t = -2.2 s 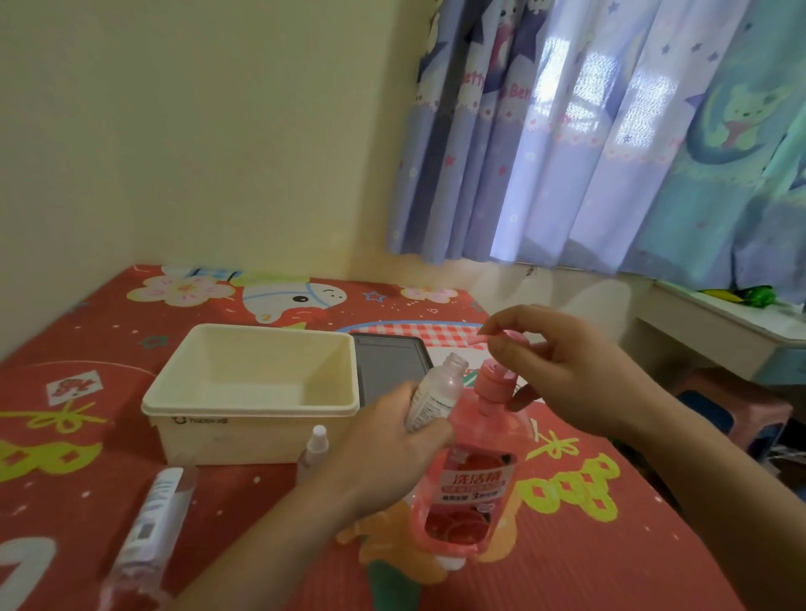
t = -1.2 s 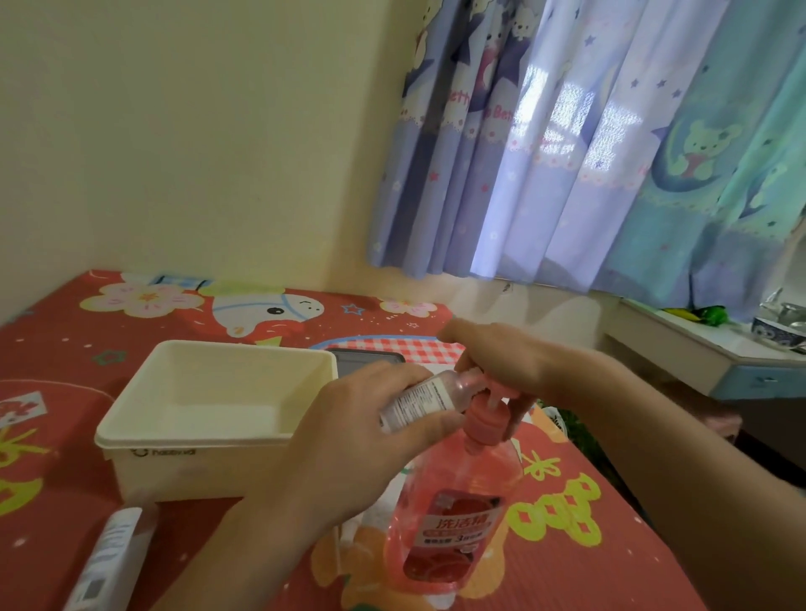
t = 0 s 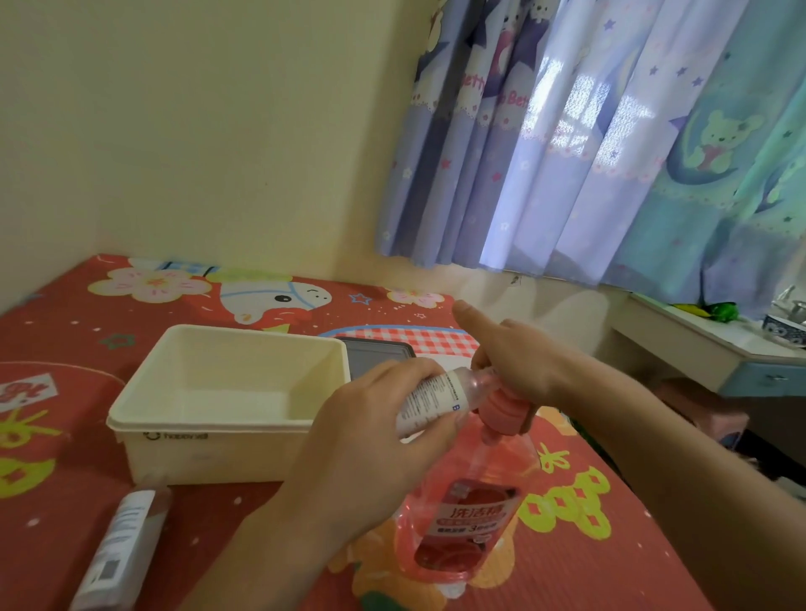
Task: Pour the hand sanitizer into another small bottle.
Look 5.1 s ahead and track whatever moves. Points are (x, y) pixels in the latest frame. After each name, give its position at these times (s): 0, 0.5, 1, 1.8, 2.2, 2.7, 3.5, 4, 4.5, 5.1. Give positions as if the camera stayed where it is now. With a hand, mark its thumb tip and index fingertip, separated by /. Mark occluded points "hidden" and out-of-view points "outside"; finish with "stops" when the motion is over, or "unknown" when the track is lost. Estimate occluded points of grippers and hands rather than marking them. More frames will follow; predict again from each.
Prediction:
left hand: (465, 409)/(451, 371) (472, 408)/(451, 367) (473, 415)/(455, 368) (474, 423)/(444, 389) (473, 410)/(451, 384) (475, 415)/(450, 369) stops
right hand: (453, 292)/(466, 375) (449, 288)/(470, 376) (450, 284)/(465, 366) (448, 289)/(472, 381) (452, 287)/(467, 364) (455, 284)/(467, 360) (452, 289)/(467, 362) (450, 285)/(462, 358) (443, 285)/(467, 379) (444, 292)/(467, 378)

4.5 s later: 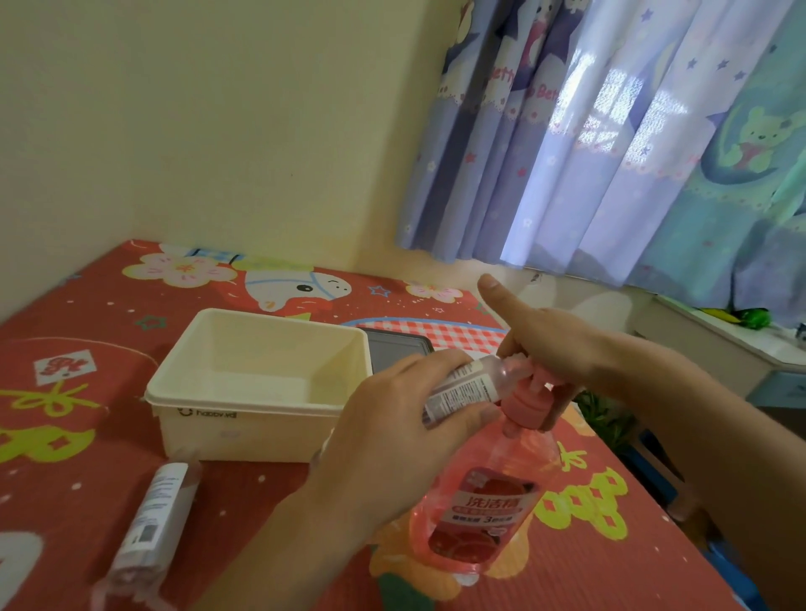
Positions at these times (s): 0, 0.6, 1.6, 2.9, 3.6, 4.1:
left hand: (497, 403)/(474, 356) (498, 405)/(474, 358) (494, 408)/(472, 364) (496, 403)/(477, 380) (496, 401)/(479, 364) (495, 400)/(475, 369)
right hand: (471, 276)/(490, 371) (471, 283)/(490, 370) (469, 283)/(478, 367) (471, 281)/(484, 349) (470, 279)/(490, 385) (475, 278)/(502, 374)

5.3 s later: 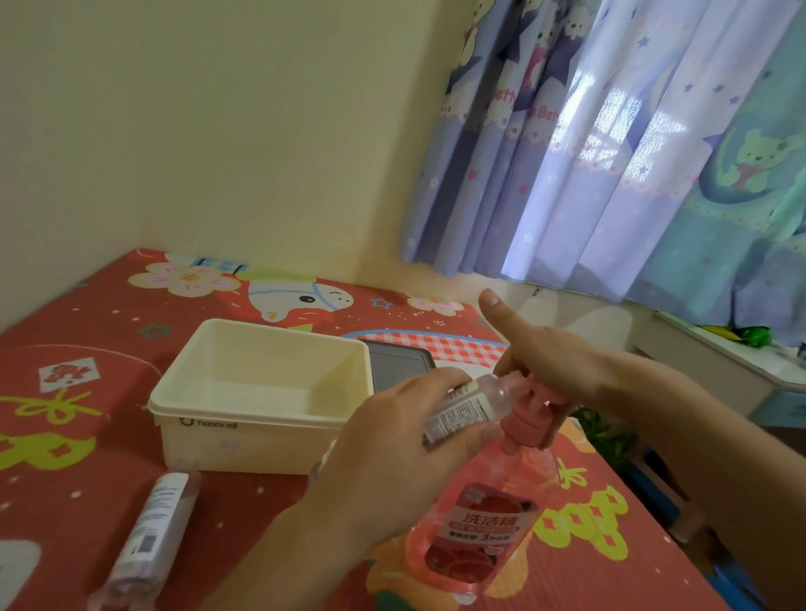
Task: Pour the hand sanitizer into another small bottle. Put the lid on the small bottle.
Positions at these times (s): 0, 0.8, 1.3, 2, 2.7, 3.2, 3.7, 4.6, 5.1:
pink pump soap bottle: (484, 503) (483, 502) (483, 503) (482, 502) (481, 503) (482, 503) (491, 489) (508, 451) (508, 451)
small clear bottle with white label: (465, 411) (459, 413) (461, 413) (457, 413) (462, 413) (446, 405) (429, 391) (393, 366) (314, 366)
left hand: (496, 423)/(475, 387) (493, 422)/(473, 388) (494, 423)/(475, 388) (493, 425)/(473, 390) (491, 420)/(474, 398) (477, 408)/(459, 392) (453, 389)/(440, 377) (418, 367)/(403, 350) (337, 371)/(323, 352)
right hand: (476, 291)/(487, 381) (474, 289)/(489, 374) (478, 287)/(488, 376) (476, 289)/(492, 386) (468, 294)/(503, 396) (502, 331)/(495, 371) (512, 424)/(505, 374) (513, 347)/(512, 313) (388, 502)/(368, 485)

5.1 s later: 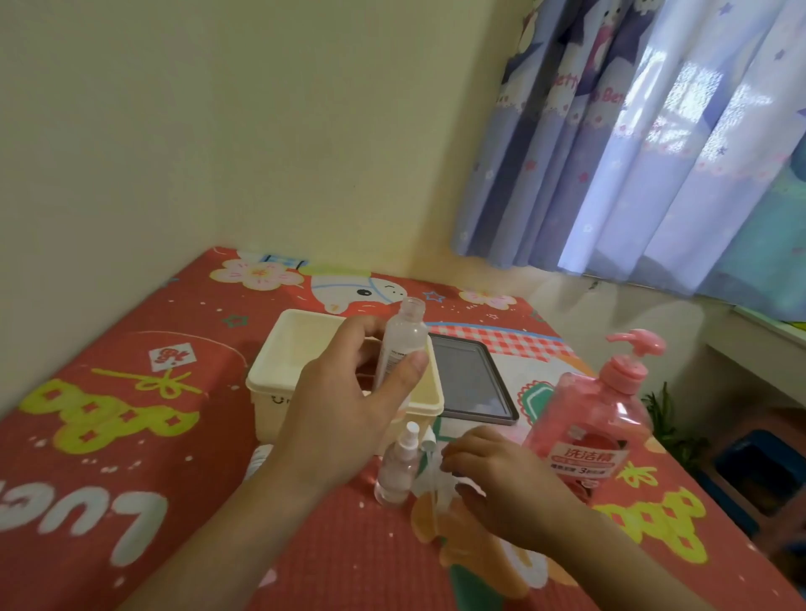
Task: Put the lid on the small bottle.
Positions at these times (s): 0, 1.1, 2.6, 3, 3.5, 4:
small clear bottle with white label: (401, 350) (394, 368) (404, 375) (414, 385) stops
white spray cap with tube: (432, 469) (497, 255) (420, 318) (436, 325) (424, 339) (435, 329)
left hand: (424, 354)/(407, 337) (423, 373)/(400, 352) (433, 377)/(414, 357) (444, 389)/(423, 364) stops
right hand: (457, 485)/(436, 467) (495, 270)/(496, 258) (428, 330)/(421, 317) (411, 333)/(462, 339) (388, 295)/(476, 348) (387, 322)/(465, 353)

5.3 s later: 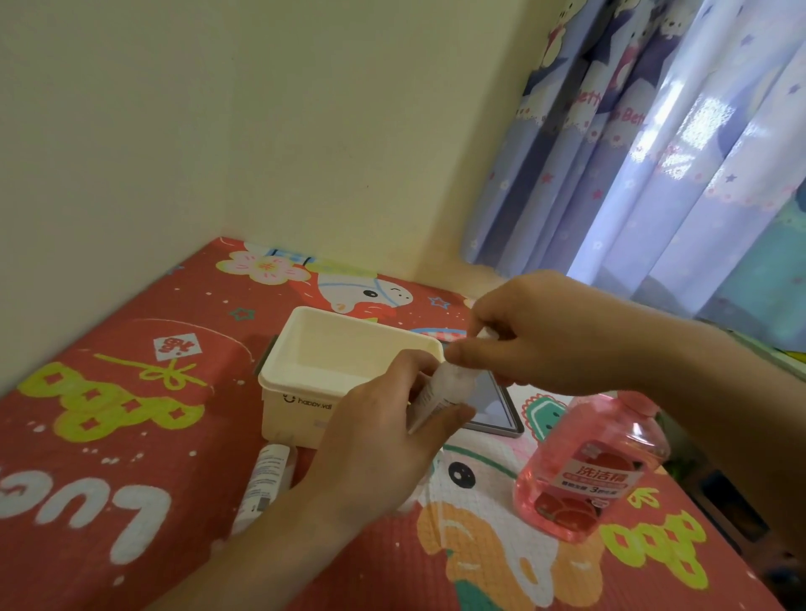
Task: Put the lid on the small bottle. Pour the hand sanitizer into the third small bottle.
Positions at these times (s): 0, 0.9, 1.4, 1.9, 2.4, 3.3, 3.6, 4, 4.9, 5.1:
pink pump soap bottle: (594, 459) (594, 459) (594, 459) (594, 459) (594, 459) (594, 459) (594, 459) (594, 459) (590, 514) (585, 511)
small clear bottle with white label: (443, 396) (413, 369) (410, 378) (369, 456) stops
white spray cap with tube: (480, 340) (440, 320) (438, 328) (388, 410) (383, 423) stops
clear bottle with blue and white label: (264, 485) (264, 485) (264, 485) (264, 485) (263, 514) (320, 471) (463, 447) (602, 444) (656, 466) (660, 454)
left hand: (475, 402)/(447, 372) (435, 369)/(398, 368) (442, 382)/(393, 365) (285, 408)/(261, 445) (291, 438)/(248, 456) (307, 419)/(322, 410) (406, 384)/(427, 406) (585, 431)/(538, 408) (606, 447)/(582, 431) (616, 445)/(591, 422)
right hand: (440, 342)/(483, 363) (407, 322)/(443, 338) (404, 331)/(431, 343) (364, 415)/(373, 403) (362, 429)/(370, 414) (439, 350)/(428, 358) (581, 298)/(555, 285) (668, 306)/(652, 334) (662, 353)/(639, 399) (642, 355)/(643, 403)

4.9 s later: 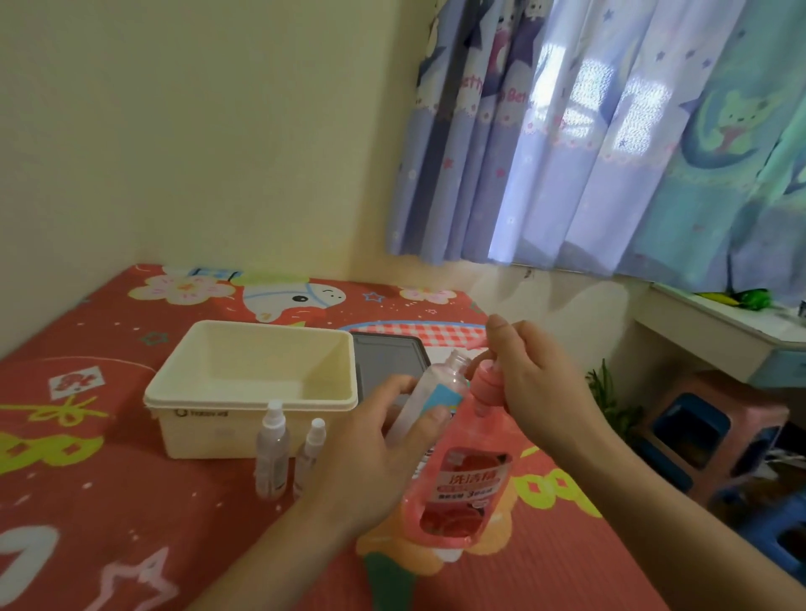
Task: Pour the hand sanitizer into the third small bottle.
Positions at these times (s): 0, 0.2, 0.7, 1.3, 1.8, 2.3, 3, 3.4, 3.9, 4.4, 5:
clear bottle with blue and white label: (429, 406) (418, 394) (406, 362) (397, 365) (401, 366) (403, 368) (406, 369) (395, 368) stops
left hand: (443, 401)/(438, 391) (440, 396)/(439, 382) (447, 383)/(427, 360) (449, 395)/(428, 363) (448, 395)/(430, 358) (448, 399)/(429, 362) (454, 404)/(431, 359) (451, 402)/(426, 360) (445, 389)/(429, 356) (442, 388)/(429, 354) (449, 392)/(428, 351)
right hand: (491, 308)/(490, 354) (477, 314)/(489, 356) (457, 320)/(457, 344) (436, 293)/(458, 357) (437, 281)/(458, 358) (432, 279)/(457, 361) (432, 276)/(455, 354) (430, 280)/(465, 359) (431, 275)/(459, 355) (428, 281)/(463, 354) (428, 283)/(462, 355)

